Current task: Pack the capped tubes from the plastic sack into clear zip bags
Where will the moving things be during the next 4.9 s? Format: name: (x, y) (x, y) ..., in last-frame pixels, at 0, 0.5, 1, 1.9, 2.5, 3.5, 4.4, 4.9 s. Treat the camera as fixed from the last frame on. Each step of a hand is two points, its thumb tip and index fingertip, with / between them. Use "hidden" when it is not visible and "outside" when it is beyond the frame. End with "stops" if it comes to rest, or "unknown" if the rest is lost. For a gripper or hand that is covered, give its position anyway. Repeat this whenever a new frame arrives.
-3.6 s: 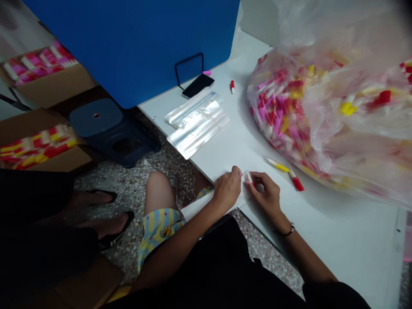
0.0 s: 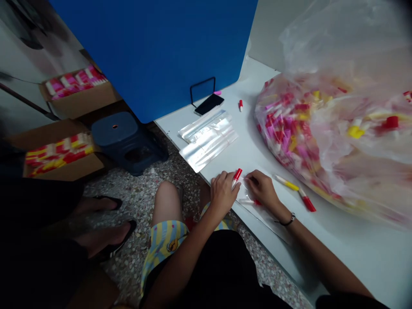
clear zip bag with white backing: (264, 214) (264, 212) (264, 212) (260, 219) (241, 241) (245, 236) (245, 238) (243, 239)
white tube with red cap: (250, 202) (249, 201) (251, 199) (253, 204) (242, 223) (244, 221) (245, 222) (244, 224)
white tube with red cap: (236, 178) (236, 180) (238, 177) (240, 180) (249, 195) stops
left hand: (239, 183)/(237, 173) (237, 183)/(235, 181) (239, 181)/(239, 175) (239, 184)/(240, 180) (245, 194)/(244, 195) (243, 193)/(243, 196) (247, 196)/(249, 195) (253, 199)/(256, 194)
right hand: (247, 179)/(247, 180) (248, 177)/(247, 179) (251, 175)/(251, 178) (249, 180)/(244, 175) (259, 199)/(257, 197) (261, 200)/(256, 191) (260, 201)/(260, 200) (259, 199)/(258, 201)

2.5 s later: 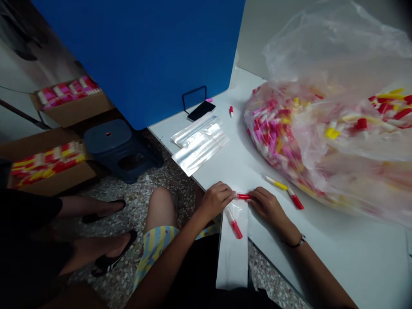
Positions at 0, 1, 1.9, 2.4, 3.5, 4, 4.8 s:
clear zip bag with white backing: (233, 242) (236, 237) (236, 239) (235, 240) (232, 191) (232, 190) (226, 187)
white tube with red cap: (234, 224) (235, 221) (236, 223) (235, 225) hidden (234, 189) (228, 189)
white tube with red cap: (240, 197) (241, 194) (242, 196) (241, 197) (254, 186) (255, 193) (249, 193)
left hand: (236, 196)/(235, 196) (234, 194)/(234, 198) (238, 197)/(240, 197) (244, 200)/(247, 195) (245, 208)/(239, 182) (239, 206)/(239, 181) (248, 207)/(249, 180)
right hand: (250, 200)/(248, 198) (251, 201)/(246, 192) (251, 201)/(250, 201) (249, 199)/(249, 202) (264, 191)/(266, 194) (255, 186)/(249, 178) (264, 194)/(265, 192)

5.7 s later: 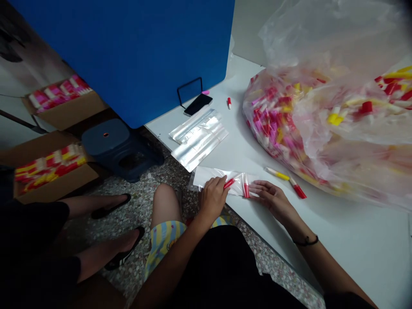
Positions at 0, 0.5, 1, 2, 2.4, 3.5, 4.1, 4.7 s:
clear zip bag with white backing: (229, 182) (228, 183) (228, 180) (248, 188) (246, 179) (233, 171) (228, 166) (228, 165)
white tube with red cap: (227, 185) (235, 185) (237, 182) (248, 195) (246, 187) (235, 177) (231, 169) (226, 164)
white tube with red cap: (245, 186) (247, 187) (247, 184) (251, 205) (247, 197) (238, 185) hidden hidden
left hand: (230, 187)/(230, 179) (228, 193)/(229, 192) (228, 188)/(232, 180) (248, 224)/(247, 192) (238, 204)/(239, 184) (233, 199)/(231, 184) (234, 188)/(238, 173) (241, 179)/(242, 175)
right hand: (256, 188)/(255, 183) (256, 186)/(254, 183) (256, 190)/(254, 188) (267, 226)/(267, 219) (251, 207)/(255, 187) (242, 189)/(240, 186) (240, 188)/(244, 186) (244, 191)/(246, 198)

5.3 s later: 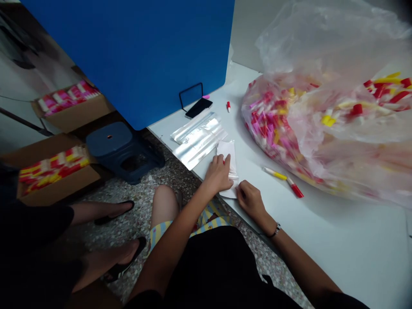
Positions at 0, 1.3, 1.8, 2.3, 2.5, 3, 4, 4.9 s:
clear zip bag with white backing: (227, 168) (221, 177) (222, 175) (220, 174) (220, 172) (218, 179) (230, 190) (244, 175)
white tube with red cap: hidden (220, 180) (217, 178) (212, 176) (210, 175) (209, 179) (229, 190) (241, 175)
white tube with red cap: hidden (224, 171) (221, 174) (217, 174) (216, 172) (216, 177) (235, 189) (246, 172)
left hand: (229, 179)/(228, 155) (218, 188)/(213, 161) (229, 152)/(226, 160) (235, 150)/(236, 155) (210, 150)/(214, 148) (193, 184)/(188, 176) (219, 202)/(226, 177) (236, 191)/(230, 173)
right hand: (239, 189)/(242, 197) (224, 170)/(223, 166) (226, 169)/(220, 169) (227, 170)/(217, 169) (240, 163)/(235, 155) (246, 172)/(247, 160) (255, 185)/(252, 178) (235, 201)/(248, 178)

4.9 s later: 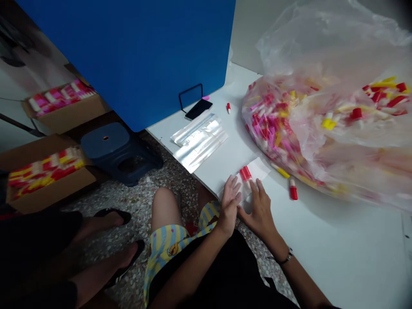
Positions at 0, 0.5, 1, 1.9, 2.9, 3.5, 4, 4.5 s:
clear zip bag with white backing: (248, 179) (238, 178) (234, 176) (231, 167) (229, 160) (229, 159) (228, 164) (228, 160)
white tube with red cap: (245, 179) (237, 177) (234, 177) (233, 161) (228, 158) (228, 158) (227, 157) (225, 154)
white tube with red cap: (249, 176) (240, 174) (237, 173) (235, 157) (229, 153) (229, 153) (227, 152) (226, 149)
left hand: (241, 195)/(233, 177) (238, 200)/(220, 178) (239, 198)/(229, 182) (235, 199)/(237, 189) (248, 200)/(241, 182) (248, 205)/(239, 188) (247, 204)/(240, 191) (250, 207)/(240, 190)
right hand: (239, 205)/(251, 181) (245, 193)/(248, 177) (240, 188)/(243, 173) (243, 169)/(242, 163) (239, 163)/(237, 163) (238, 169)/(235, 166) (236, 168)/(230, 161) (232, 168)/(226, 163)

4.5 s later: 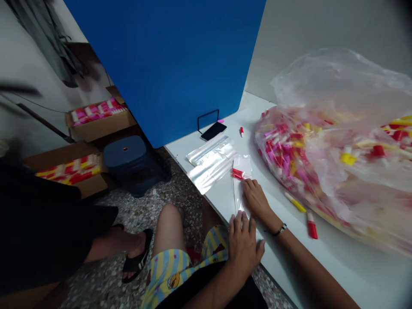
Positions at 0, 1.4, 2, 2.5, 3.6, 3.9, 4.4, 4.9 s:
clear zip bag with white backing: (242, 184) (243, 186) (243, 185) (242, 183) (260, 216) (262, 215) (254, 206) (261, 203)
white tube with red cap: (240, 177) (242, 173) (241, 172) (240, 173) (246, 196) (247, 196) (244, 205) (240, 215)
white tube with red cap: (241, 173) (243, 169) (243, 169) (241, 168) (245, 191) (246, 191) (245, 201) (243, 212)
left hand: (266, 240)/(254, 219) (266, 238)/(254, 214) (263, 235)/(254, 216) (243, 201)/(247, 196) (245, 211)/(243, 199) (248, 209)/(244, 190) (249, 192)/(246, 187) (243, 223)/(240, 198)
right hand: (246, 193)/(240, 186) (253, 177)/(252, 171) (251, 179)/(248, 179) (247, 186)/(243, 179) (260, 197)/(260, 198) (258, 195)/(255, 193) (264, 198)/(260, 196) (244, 208)/(241, 196)

